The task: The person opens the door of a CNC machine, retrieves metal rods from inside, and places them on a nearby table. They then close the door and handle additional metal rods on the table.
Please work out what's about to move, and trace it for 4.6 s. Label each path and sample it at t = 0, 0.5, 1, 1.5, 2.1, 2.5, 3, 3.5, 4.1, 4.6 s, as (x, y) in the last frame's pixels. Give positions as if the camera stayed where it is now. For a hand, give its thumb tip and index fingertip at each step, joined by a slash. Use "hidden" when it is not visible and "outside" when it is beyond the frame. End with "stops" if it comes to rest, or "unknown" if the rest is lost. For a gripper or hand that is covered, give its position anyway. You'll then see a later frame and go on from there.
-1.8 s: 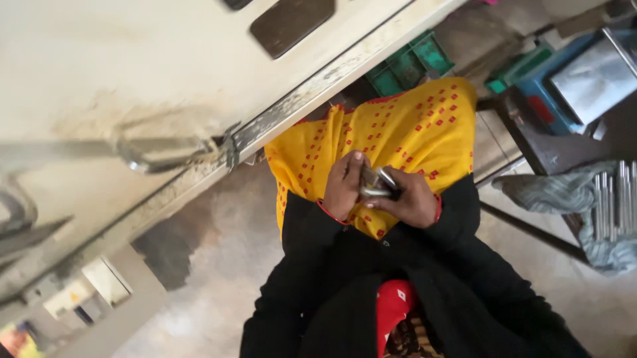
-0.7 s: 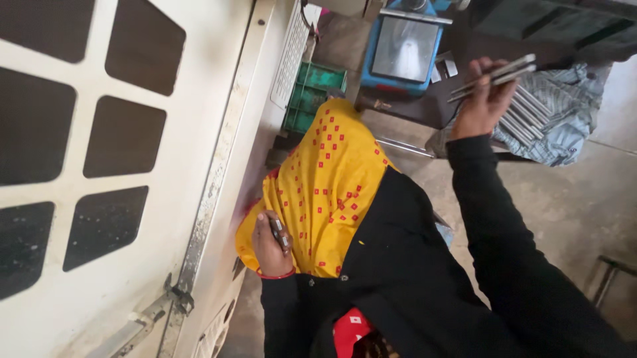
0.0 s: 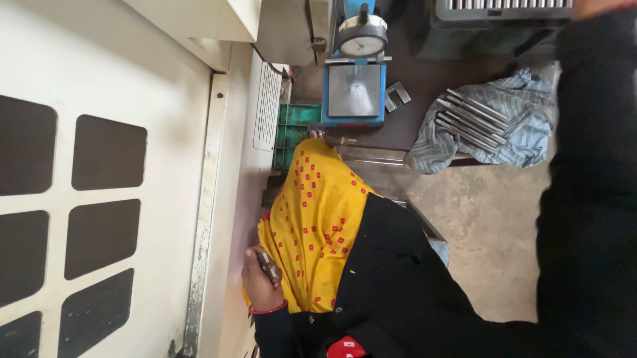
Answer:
slotted metal gauge plate: (267, 266) (267, 267) (260, 280) (262, 288) (264, 290) (297, 276) (294, 289) (325, 248) (400, 136) (400, 136)
steel rod: hidden hidden hidden hidden (466, 89) (397, 138) (286, 288) (305, 276) (260, 295) (253, 339)
steel rod: hidden hidden hidden hidden (470, 87) (402, 136) (290, 283) (309, 270) (261, 290) (243, 340)
left hand: (247, 250)/(265, 253) (246, 251)/(265, 252) (240, 267)/(256, 267) (242, 274)/(257, 273) (246, 279)/(258, 277) (280, 270)/(289, 263) (274, 273)/(288, 266) (299, 266)/(304, 253) (247, 294)/(249, 283) (231, 338)/(235, 324)

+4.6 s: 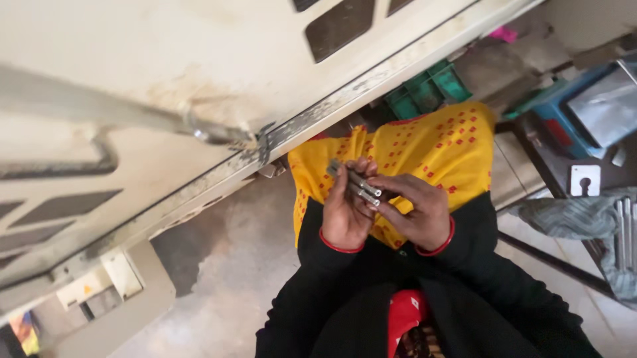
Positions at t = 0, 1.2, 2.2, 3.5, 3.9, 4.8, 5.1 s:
steel rod: (353, 188) (203, 185) hidden (61, 227) (67, 216) (75, 213) (94, 219)
steel rod: (357, 180) (409, 177) (345, 159) (267, 119) (243, 151) (365, 168) (368, 186)
left hand: (338, 170)/(353, 163) (203, 183)/(196, 174) (222, 172)/(210, 162) (45, 185)/(27, 139) (44, 169)/(39, 144) (17, 166)/(35, 122) (47, 196)/(41, 154)
right hand: (376, 204)/(376, 180) (387, 181)/(381, 171) (318, 156)/(311, 157) (248, 130)/(247, 121) (216, 159)/(217, 139) (364, 167)/(372, 158) (371, 190)/(376, 179)

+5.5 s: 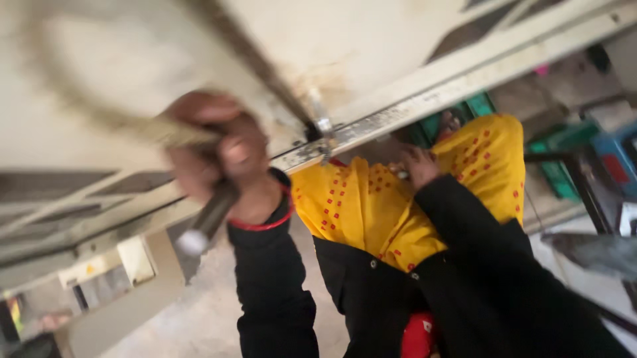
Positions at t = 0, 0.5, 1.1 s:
steel rod: (219, 207) (226, 183) (219, 193)
steel rod: (403, 174) (340, 142) (347, 139)
left hand: (228, 144)/(210, 116) (233, 122)/(236, 102) (232, 134)/(235, 100)
right hand: (397, 172)/(396, 150) (329, 115)/(311, 135) (335, 128)/(336, 154)

